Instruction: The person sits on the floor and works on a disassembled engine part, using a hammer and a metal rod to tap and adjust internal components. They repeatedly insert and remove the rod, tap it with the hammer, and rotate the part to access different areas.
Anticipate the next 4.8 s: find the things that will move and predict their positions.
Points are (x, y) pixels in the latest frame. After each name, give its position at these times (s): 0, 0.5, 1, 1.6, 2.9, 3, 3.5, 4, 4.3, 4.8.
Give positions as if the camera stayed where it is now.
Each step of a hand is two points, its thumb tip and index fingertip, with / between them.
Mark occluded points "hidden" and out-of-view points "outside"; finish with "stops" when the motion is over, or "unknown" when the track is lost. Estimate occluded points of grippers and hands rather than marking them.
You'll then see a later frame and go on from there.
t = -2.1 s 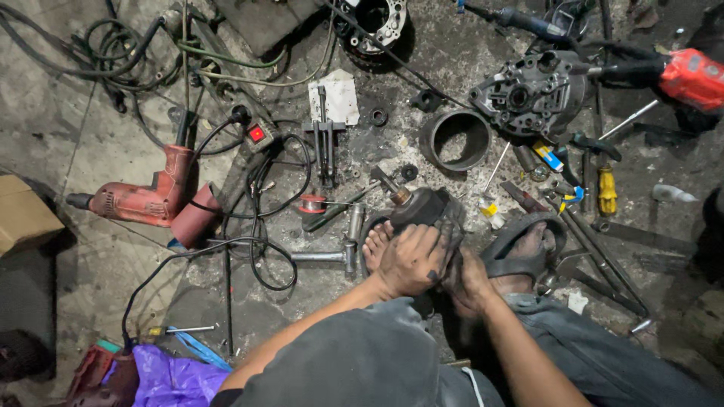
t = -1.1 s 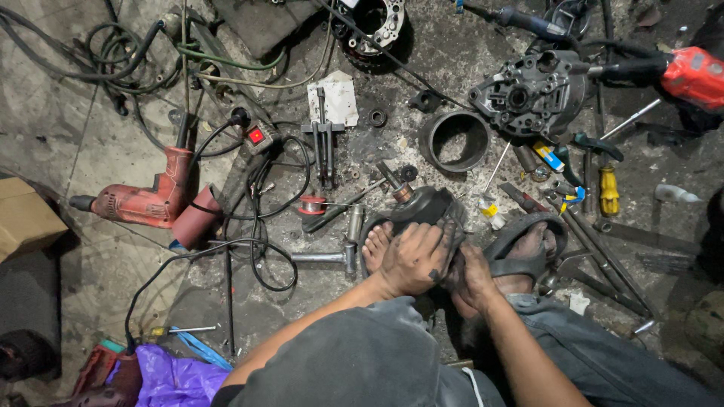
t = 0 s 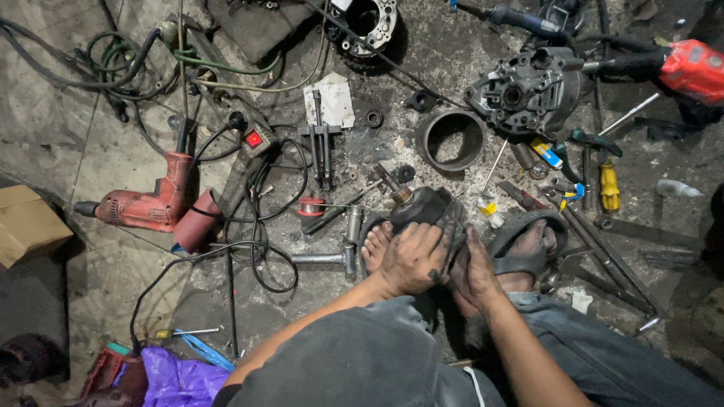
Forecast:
alternator rotor with shaft and end housing: (424, 214) (424, 215) (425, 221) (423, 231) (461, 147) stops
left hand: (448, 259)/(450, 231) (444, 253)/(451, 229) (395, 221)/(390, 200) (430, 244)/(402, 208) (464, 175)/(452, 112) (459, 182)/(449, 109) (358, 136)/(361, 95) (412, 186)/(431, 134) (408, 173)/(447, 129) (313, 223)/(300, 206)
right hand: (470, 226)/(443, 218) (465, 230)/(444, 216) (464, 227)/(430, 221) (455, 236)/(424, 228) outside/(723, 344) outside (674, 267)/(667, 244) (593, 189)/(621, 169) (597, 197)/(623, 175) (570, 258)/(572, 243)

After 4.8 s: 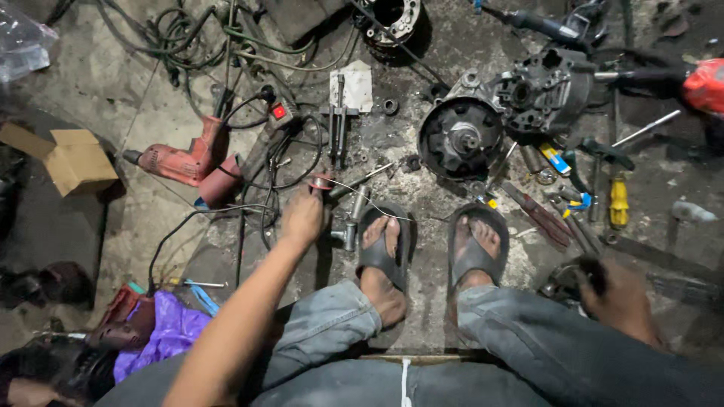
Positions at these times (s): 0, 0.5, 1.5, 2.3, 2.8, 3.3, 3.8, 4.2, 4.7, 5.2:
long screwdriver with dark green handle: (352, 184) (325, 273) (500, 209) (513, 200) (507, 200) (503, 195) (498, 195) (514, 196) (514, 217) (506, 208)
left hand: (327, 201)/(318, 184) (314, 298)/(303, 282) (439, 181)/(476, 114) (453, 168)/(457, 116) (453, 165)/(469, 122) (457, 157)/(471, 120) (457, 157)/(468, 122) (451, 154)/(456, 117) (441, 189)/(459, 102) (478, 174)/(419, 122)
right hand: (572, 271)/(576, 257) (527, 274)/(520, 249) (523, 246)/(518, 214) (534, 233)/(532, 195) (524, 233)/(519, 196) (515, 224)/(518, 191) (511, 226)/(515, 194) (536, 235)/(536, 205) (527, 252)/(528, 232) (529, 249)/(525, 230)

